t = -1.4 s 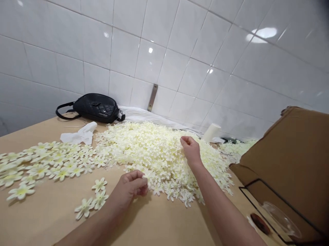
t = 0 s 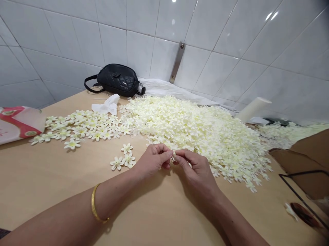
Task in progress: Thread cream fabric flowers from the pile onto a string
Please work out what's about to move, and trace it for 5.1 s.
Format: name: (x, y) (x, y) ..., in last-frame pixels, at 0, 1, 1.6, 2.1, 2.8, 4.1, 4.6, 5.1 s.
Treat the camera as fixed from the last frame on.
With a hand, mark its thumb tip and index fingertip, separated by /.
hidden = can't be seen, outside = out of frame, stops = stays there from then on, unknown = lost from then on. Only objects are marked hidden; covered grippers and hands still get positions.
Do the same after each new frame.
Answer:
left hand: (178, 153)/(170, 161) (178, 157)/(174, 157) (174, 148)/(168, 152) (176, 149)/(168, 152) (174, 146)/(172, 156) (176, 150)/(170, 153) (174, 149)/(172, 156) (178, 153)/(174, 158)
right hand: (178, 157)/(172, 162) (180, 154)/(175, 157) (222, 128)/(216, 132) (210, 114)/(205, 113) (178, 155)/(174, 161) (212, 128)/(207, 129) (179, 154)/(173, 158) (182, 154)/(178, 158)

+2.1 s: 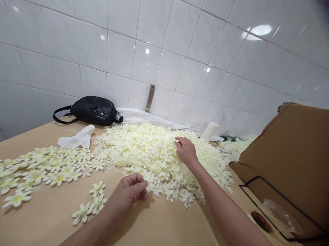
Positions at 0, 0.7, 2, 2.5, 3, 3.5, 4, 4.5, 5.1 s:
left hand: (150, 181)/(143, 186) (148, 179)/(147, 190) (150, 183)/(144, 187) (148, 182)/(146, 190) (151, 186)/(148, 193) (147, 183)/(142, 190) (150, 186)/(147, 191) (152, 191)/(155, 197) (154, 191)/(154, 195)
right hand: (178, 142)/(175, 140) (153, 187)/(149, 196) (179, 156)/(176, 156) (153, 186)/(148, 192) (156, 186)/(153, 191) (157, 190)/(147, 182) (154, 188)/(146, 188) (155, 190)/(148, 198) (154, 190)/(146, 194)

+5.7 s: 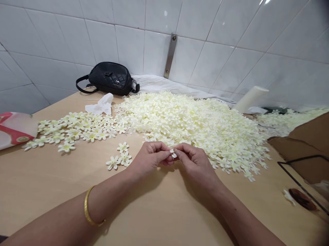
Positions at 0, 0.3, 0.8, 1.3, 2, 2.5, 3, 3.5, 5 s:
cream fabric flower: (173, 153) (178, 145) (215, 123) hidden hidden hidden hidden hidden hidden
left hand: (175, 155)/(173, 158) (170, 150)/(169, 152) (170, 145)/(167, 151) (169, 145)/(166, 150) (167, 150)/(165, 153) (174, 154)/(173, 160) (175, 155)/(175, 161) (174, 154)/(173, 159) (175, 128)/(174, 135)
right hand: (176, 151)/(169, 157) (183, 143)/(180, 147) (219, 121)/(212, 124) (213, 113)/(207, 111) (178, 153)/(170, 147) (175, 154)/(168, 158) (177, 154)/(170, 159) (175, 154)/(168, 157) (179, 162)/(174, 165)

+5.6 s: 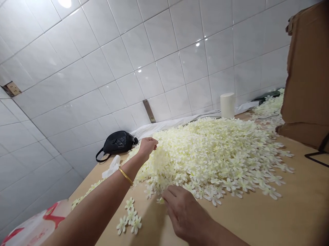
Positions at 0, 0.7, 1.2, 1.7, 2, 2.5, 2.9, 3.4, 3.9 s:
cream fabric flower: hidden hidden (165, 187) (168, 191) (160, 189) (165, 194) (163, 190) (164, 193) (164, 194)
left hand: (159, 142)/(158, 144) (155, 152)/(153, 158) (166, 188)/(165, 191) (163, 186)/(166, 196) (161, 188)/(163, 196) (164, 190)/(166, 199) (162, 189)/(162, 196) (164, 193)/(165, 199) (165, 196)/(167, 203)
right hand: (173, 210)/(167, 211) (173, 188)/(170, 194) (169, 187)/(167, 193) (172, 184)/(169, 186) (168, 193)/(161, 192) (170, 190)/(165, 193) (169, 189)/(165, 190) (169, 192)/(166, 196) (169, 194)/(168, 204)

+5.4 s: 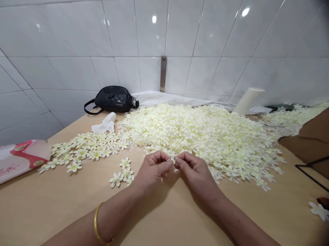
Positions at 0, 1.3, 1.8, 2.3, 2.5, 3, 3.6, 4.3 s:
cream fabric flower: hidden hidden (131, 188) (131, 188) (126, 189) (150, 208) (159, 202) (160, 201)
left hand: (175, 164)/(171, 167) (169, 113)/(165, 113) (102, 165)/(106, 170) (113, 210)/(121, 205) (111, 220)/(119, 215) (134, 242)/(148, 223) (152, 229)/(166, 213) (154, 225)/(166, 208)
right hand: (177, 162)/(178, 171) (174, 189)/(171, 199) (171, 194)/(166, 192) (147, 198)/(140, 188) (139, 202)/(131, 187) (181, 216)/(166, 200) (175, 205)/(166, 199) (171, 205)/(160, 202)

